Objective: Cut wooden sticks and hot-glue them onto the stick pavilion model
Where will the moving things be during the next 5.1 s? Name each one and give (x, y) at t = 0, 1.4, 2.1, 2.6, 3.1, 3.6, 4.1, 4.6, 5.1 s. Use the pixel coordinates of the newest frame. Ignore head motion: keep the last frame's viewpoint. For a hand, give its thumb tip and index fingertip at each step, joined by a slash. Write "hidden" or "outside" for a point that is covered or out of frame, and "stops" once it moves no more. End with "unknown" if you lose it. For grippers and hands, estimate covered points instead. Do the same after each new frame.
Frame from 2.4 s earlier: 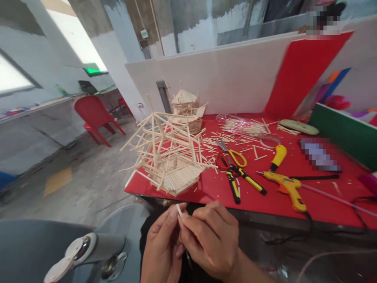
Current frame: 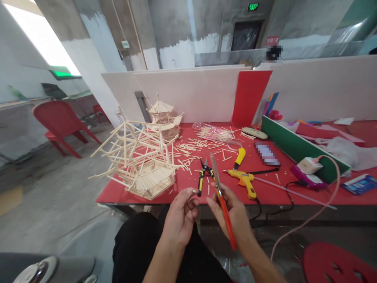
short wooden stick piece: (195, 192) (200, 199) (188, 195) (184, 200) hidden hidden hidden hidden hidden
scissors with red and yellow handles: (221, 197) (215, 193) (207, 208) (198, 215) (197, 216) (199, 220) (195, 219) (193, 215) (192, 216)
left hand: (193, 190)/(191, 191) (197, 203)/(202, 206) (190, 199)/(190, 193) (186, 202)/(189, 203) (184, 204)/(191, 206) (183, 205)/(191, 208) (181, 207)/(188, 206) (180, 206)/(186, 209) (179, 206)/(185, 214)
right hand: (207, 200)/(211, 186) (203, 195)/(206, 181) (199, 212)/(203, 191) (208, 226)/(198, 201) (202, 224)/(195, 202) (203, 225)/(195, 200) (201, 225)/(193, 202) stops

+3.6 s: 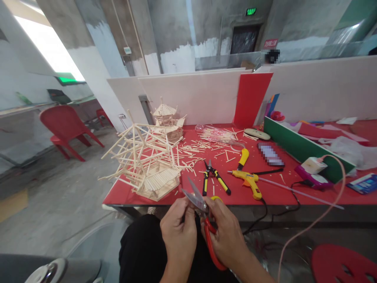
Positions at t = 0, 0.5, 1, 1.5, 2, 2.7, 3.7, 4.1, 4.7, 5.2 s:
short wooden stick piece: hidden hidden hidden hidden hidden hidden (189, 194) (179, 193) (172, 195) (147, 196)
scissors with red and yellow handles: (208, 218) (205, 217) (203, 215) (203, 216) (204, 217) (202, 214) (209, 180) (206, 179) (209, 184) (209, 184)
left hand: (192, 204)/(199, 206) (190, 205)/(196, 205) (188, 205)/(195, 208) (188, 205)/(194, 213) (192, 204)/(198, 201) (188, 204)/(194, 210) (191, 197)/(191, 192) (183, 194)/(182, 194) (173, 197)/(173, 195) (148, 205)/(148, 202)
right hand: (211, 224)/(202, 199) (209, 224)/(200, 201) (209, 225)/(199, 200) (208, 225)/(198, 200) (208, 222)/(199, 199) (208, 225)/(198, 198) (210, 185)/(214, 177) (208, 184)/(207, 180) (178, 202)/(172, 198) (158, 200)/(150, 196)

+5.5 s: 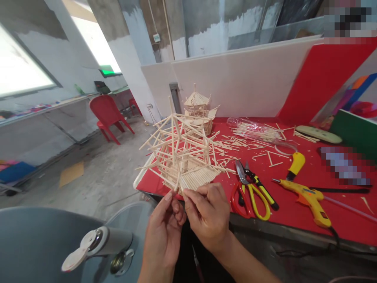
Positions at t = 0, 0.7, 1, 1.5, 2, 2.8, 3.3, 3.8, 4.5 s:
short wooden stick piece: (180, 189) (176, 187) (176, 187) (176, 187) (185, 200) (241, 208) (231, 204) (204, 214) (203, 214)
yellow hot glue gun: (307, 196) (307, 196) (307, 196) (307, 196) (307, 196) (304, 192) (327, 192) (257, 198) (256, 199)
left hand: (173, 195)/(176, 192) (175, 192)/(176, 197) (175, 193)/(176, 197) (175, 192)/(176, 198) (179, 205)/(181, 208) (252, 215)/(241, 206) (238, 212)/(231, 205) (208, 221)/(208, 219) (202, 224)/(207, 220)
right hand: (190, 197)/(185, 191) (186, 195)/(182, 188) (185, 195)/(181, 188) (185, 194)/(181, 189) (194, 212)/(188, 204) (312, 206)/(320, 200) (314, 211)/(316, 206) (251, 212)/(263, 211) (255, 211)/(262, 208)

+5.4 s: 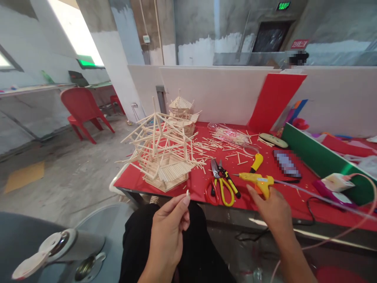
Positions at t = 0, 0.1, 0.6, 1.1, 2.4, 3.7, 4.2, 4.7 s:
short wooden stick piece: (187, 193) (190, 191) (183, 190) (166, 192) (154, 180) stops
left hand: (190, 197)/(190, 197) (192, 196)/(191, 196) (184, 194)/(180, 210) (165, 195)/(162, 209) (155, 181)/(151, 178) (158, 181)/(152, 178) stops
right hand: (249, 186)/(262, 190) (255, 187)/(266, 192) (190, 202)/(185, 195) (172, 199)/(165, 195) (163, 184)/(158, 180) (162, 181)/(158, 180) stops

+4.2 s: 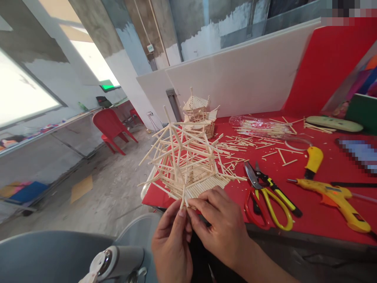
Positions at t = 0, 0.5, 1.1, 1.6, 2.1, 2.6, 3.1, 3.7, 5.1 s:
large unfinished stick pavilion model: (186, 163) (186, 163) (186, 163) (186, 163) (186, 163) (186, 163) (189, 160) (193, 156) (193, 156)
left hand: (187, 211)/(180, 202) (188, 210)/(180, 202) (189, 210)/(181, 201) (188, 210)/(180, 201) (188, 216)/(183, 214) (181, 215)/(172, 211) unknown
right hand: (193, 209)/(187, 204) (195, 208)/(188, 205) (195, 208)/(189, 205) (198, 211)/(192, 203) (207, 219)/(201, 218) (255, 216)/(250, 205) (297, 219)/(288, 206) (282, 217)/(275, 207) (255, 143)/(250, 143)

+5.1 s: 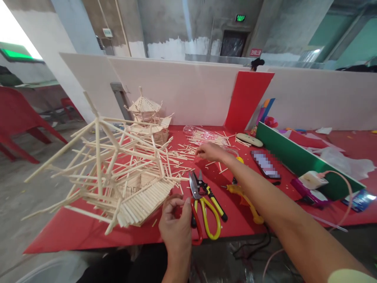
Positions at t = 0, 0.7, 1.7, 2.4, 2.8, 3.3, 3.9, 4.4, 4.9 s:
short wooden stick piece: hidden hidden hidden hidden hidden (178, 152) (195, 176) (208, 237) (181, 233)
left hand: (189, 199)/(185, 203) (197, 200)/(193, 195) (191, 201)/(189, 201) (191, 199)/(187, 195) (190, 197)/(186, 192) (191, 199)/(188, 195) (194, 205)/(194, 205) (208, 246)/(201, 232) (182, 235)/(176, 223)
right hand: (200, 156)/(196, 156) (214, 157)/(217, 156) (193, 164)/(193, 161) (183, 165)/(184, 162) (183, 151)/(183, 148) (179, 153)/(179, 150) (195, 174)/(194, 173) (219, 242)/(206, 232) (198, 224)/(203, 195)

